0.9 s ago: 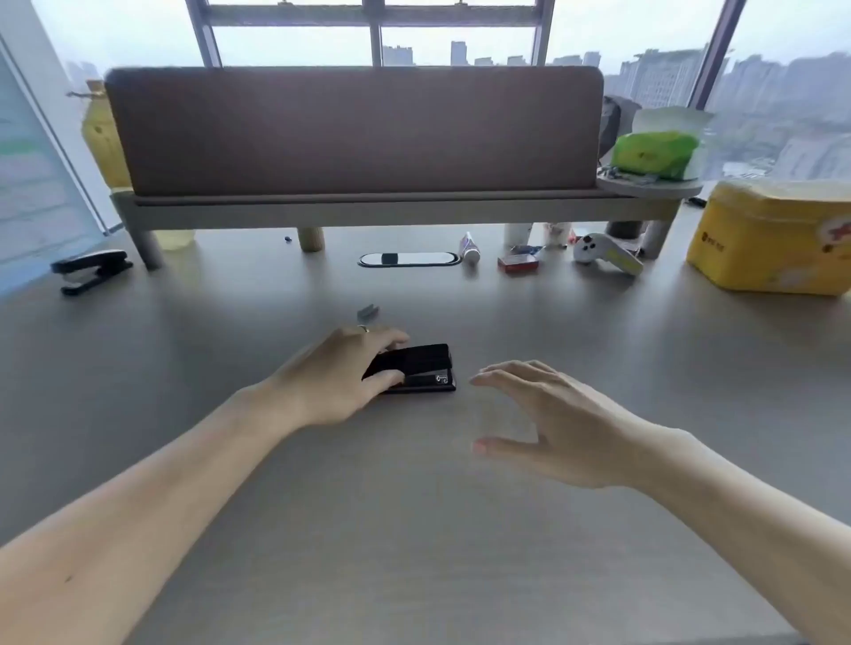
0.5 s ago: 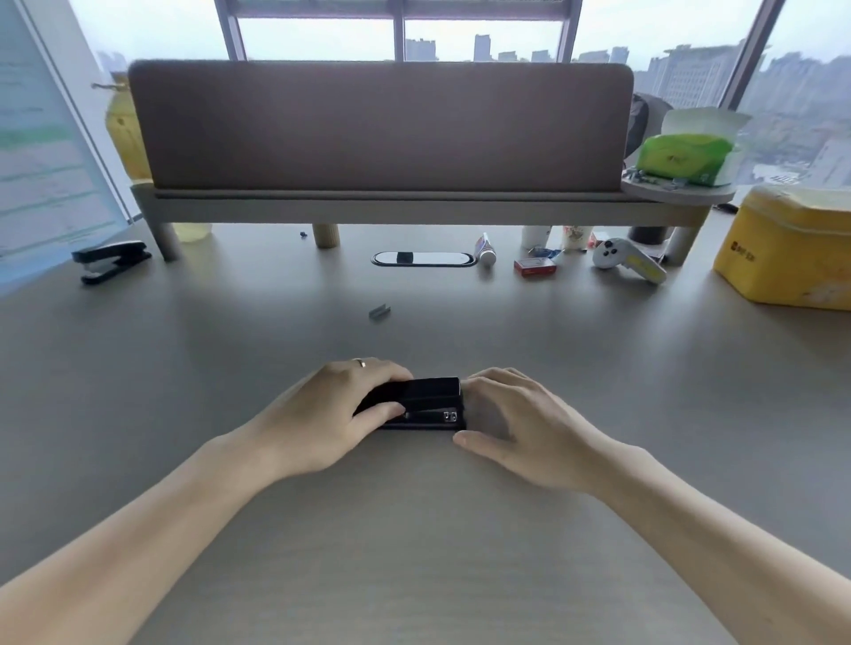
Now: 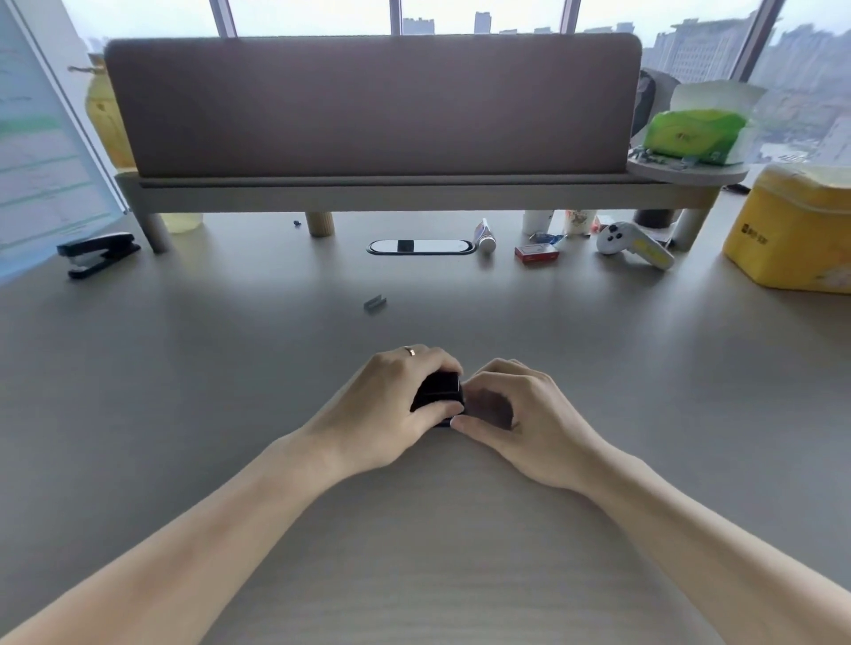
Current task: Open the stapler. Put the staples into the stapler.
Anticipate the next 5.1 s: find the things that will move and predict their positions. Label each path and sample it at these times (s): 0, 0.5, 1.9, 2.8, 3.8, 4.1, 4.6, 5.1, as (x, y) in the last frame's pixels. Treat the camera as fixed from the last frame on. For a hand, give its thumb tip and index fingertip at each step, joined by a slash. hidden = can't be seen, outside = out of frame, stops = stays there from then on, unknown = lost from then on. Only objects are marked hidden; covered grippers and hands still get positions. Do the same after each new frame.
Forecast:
black stapler: (436, 396) (393, 405) (379, 403) (379, 403) (379, 403) (379, 403) (398, 409) (401, 411)
strip of silver staples: (375, 303) (375, 303) (375, 303) (418, 313) (423, 347) (419, 366) (423, 385) (428, 390)
left hand: (459, 402)/(460, 378) (351, 338)/(350, 312) (369, 328)/(359, 313) (408, 321)/(406, 310) (413, 352)/(407, 349) (404, 372)/(397, 368) (411, 389)/(407, 386) (411, 394)/(410, 392)
right hand: (456, 420)/(454, 409) (455, 418)/(458, 405) (473, 342)/(466, 329) (461, 331)/(461, 326) (432, 340)/(445, 347) (456, 376)/(459, 368) (449, 405)/(443, 393) (455, 402)/(448, 397)

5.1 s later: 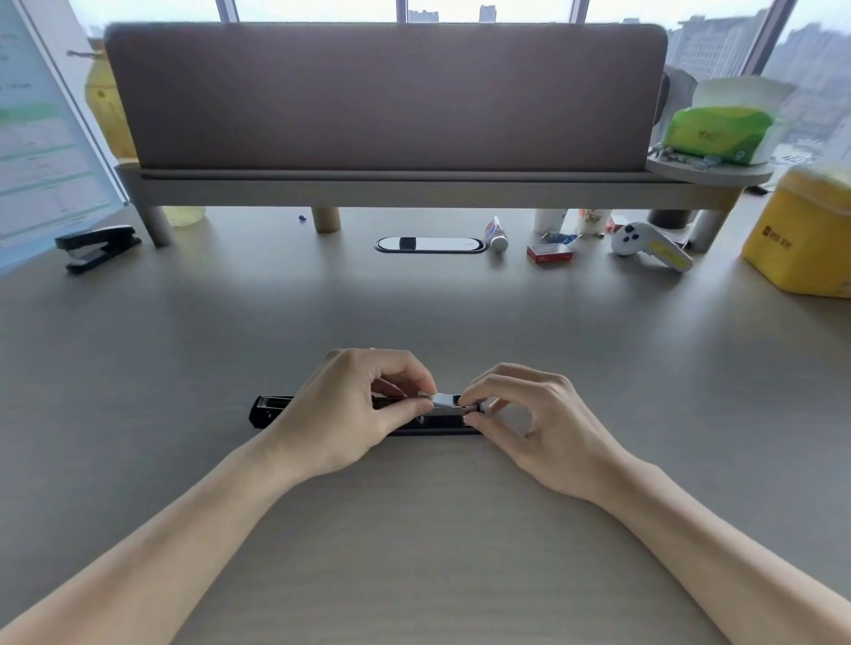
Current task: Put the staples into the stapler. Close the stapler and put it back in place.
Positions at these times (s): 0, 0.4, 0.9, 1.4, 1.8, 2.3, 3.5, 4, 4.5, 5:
black stapler: (418, 422) (421, 423) (430, 419) (437, 419) (419, 415) (396, 413) (462, 407) (470, 408) (459, 409) (419, 382)
left hand: (427, 403)/(425, 401) (431, 404)/(429, 402) (426, 412)/(428, 403) (434, 411)/(429, 409) (406, 428)/(401, 394) (341, 433)/(358, 406) (473, 353)/(421, 398) (481, 349)/(425, 406) (471, 359)/(440, 381) (396, 401)/(375, 377)
right hand: (472, 411)/(464, 406) (473, 411)/(464, 406) (471, 413)/(475, 395) (470, 414)/(484, 403) (464, 426)/(478, 394) (462, 432)/(468, 388) (464, 430)/(469, 354) (465, 430)/(470, 355) (460, 436)/(474, 342) (477, 453)/(481, 357)

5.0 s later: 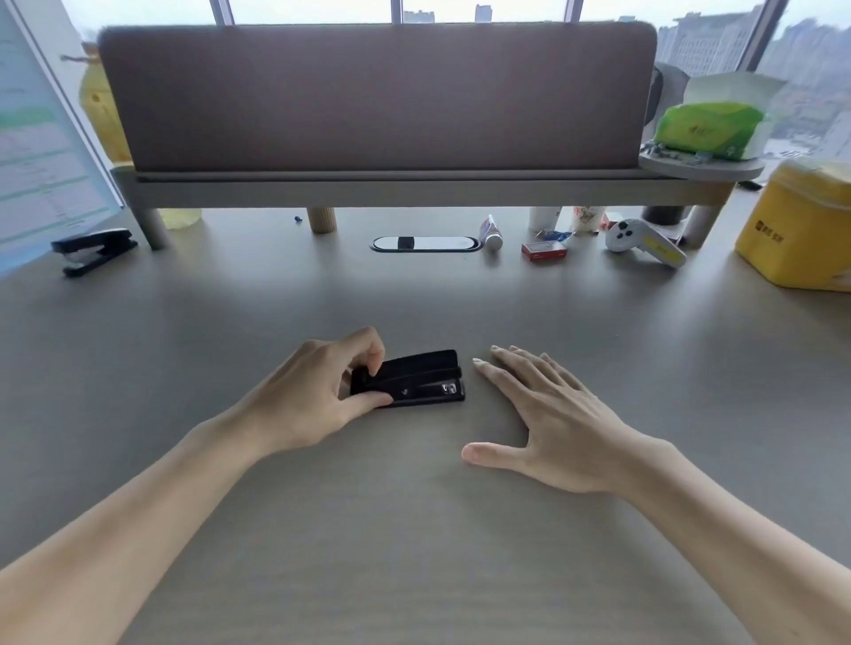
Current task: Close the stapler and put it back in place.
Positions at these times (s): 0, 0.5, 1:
black stapler: (412, 379) (372, 276) (388, 252)
left hand: (391, 398)/(369, 375) (365, 289)/(345, 275) (382, 265)/(363, 250)
right hand: (470, 448)/(475, 354) (451, 375)/(456, 314) (450, 369)/(455, 310)

